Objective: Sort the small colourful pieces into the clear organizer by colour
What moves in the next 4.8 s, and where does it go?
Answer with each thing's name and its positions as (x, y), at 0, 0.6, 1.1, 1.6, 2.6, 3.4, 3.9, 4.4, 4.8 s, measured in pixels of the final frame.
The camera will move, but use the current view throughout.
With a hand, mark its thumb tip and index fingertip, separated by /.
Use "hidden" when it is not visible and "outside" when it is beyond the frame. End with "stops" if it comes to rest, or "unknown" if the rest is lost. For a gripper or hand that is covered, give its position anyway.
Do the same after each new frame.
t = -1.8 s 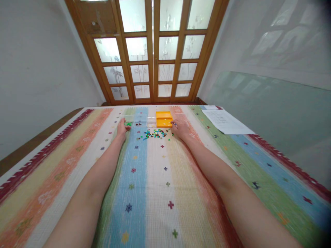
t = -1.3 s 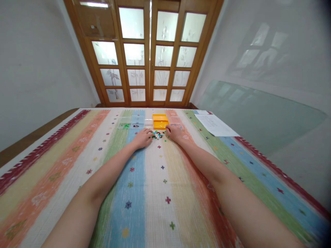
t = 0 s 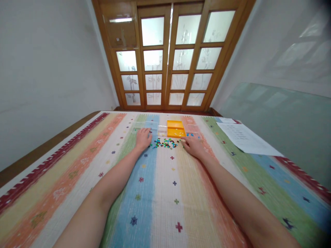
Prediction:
left hand: (151, 135)/(152, 129) (149, 138)/(153, 135) (153, 140)/(154, 140) (147, 135)/(149, 135) (146, 133)/(148, 130) (143, 132)/(146, 128) (145, 132)/(147, 129) (145, 133)/(145, 127) (146, 138)/(149, 138)

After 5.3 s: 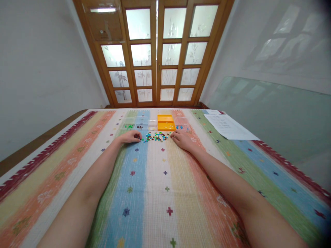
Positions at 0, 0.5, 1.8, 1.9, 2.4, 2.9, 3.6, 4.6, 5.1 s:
small dark red piece: (140, 140) (138, 129) hidden hidden hidden hidden hidden hidden hidden
small green piece: (142, 139) (142, 139) (142, 139) (142, 139) (143, 139) (143, 135) (132, 126) hidden hidden
left hand: (141, 142)/(141, 140) (138, 131)/(138, 132) (138, 132)/(140, 124) (139, 133)/(142, 129) (143, 141)/(144, 140) (143, 137)/(143, 136) (133, 127)/(132, 125) (142, 136)/(142, 137) (145, 142)/(145, 142)

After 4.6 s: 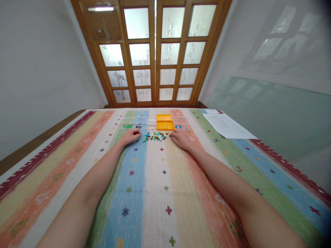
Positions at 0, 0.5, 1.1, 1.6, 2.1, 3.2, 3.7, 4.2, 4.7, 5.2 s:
left hand: (141, 135)/(141, 136) (144, 142)/(144, 141) (151, 136)/(151, 136) (159, 138)/(158, 138) (161, 140)/(160, 140) (155, 141)/(159, 138) stops
right hand: (172, 137)/(169, 138) (172, 137)/(170, 138) (172, 137)/(169, 137) (164, 138)/(163, 137) (163, 140)/(162, 142) (171, 128)/(169, 129) (160, 139)/(158, 138) (159, 138)/(159, 138) (161, 138)/(160, 139) (169, 130)/(167, 130)

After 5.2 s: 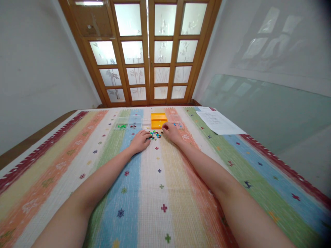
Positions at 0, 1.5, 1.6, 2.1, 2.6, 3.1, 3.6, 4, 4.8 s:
left hand: (150, 140)/(153, 137) (149, 139)/(153, 138) (149, 139)/(153, 138) (149, 139)/(153, 138) (147, 136)/(149, 136) (140, 133)/(142, 133) stops
right hand: (163, 129)/(162, 129) (157, 135)/(153, 135) (156, 135)/(153, 135) (156, 135)/(153, 135) (156, 129)/(152, 129) (150, 124)/(147, 123) (149, 135)/(148, 137) stops

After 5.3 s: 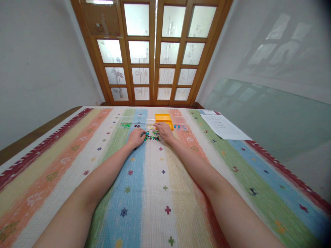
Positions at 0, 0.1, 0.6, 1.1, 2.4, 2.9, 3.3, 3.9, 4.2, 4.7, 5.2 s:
right hand: (156, 125)/(153, 126) (156, 125)/(153, 126) (157, 125)/(155, 130) (153, 130)/(155, 134) (153, 131)/(154, 135) (152, 132)/(152, 133) (154, 127)/(152, 126) (160, 125)/(158, 128) (159, 129)/(160, 135) stops

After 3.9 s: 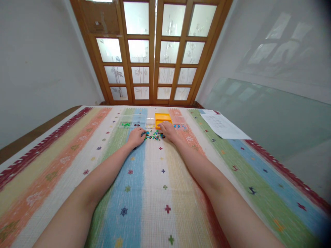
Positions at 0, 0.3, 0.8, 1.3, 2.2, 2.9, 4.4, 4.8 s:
right hand: (160, 124)/(158, 128) (159, 129)/(160, 134) (157, 129)/(159, 135) (157, 130)/(159, 136) (156, 127)/(155, 129) (159, 128)/(158, 131) (164, 134)/(160, 134) (164, 134)/(161, 134)

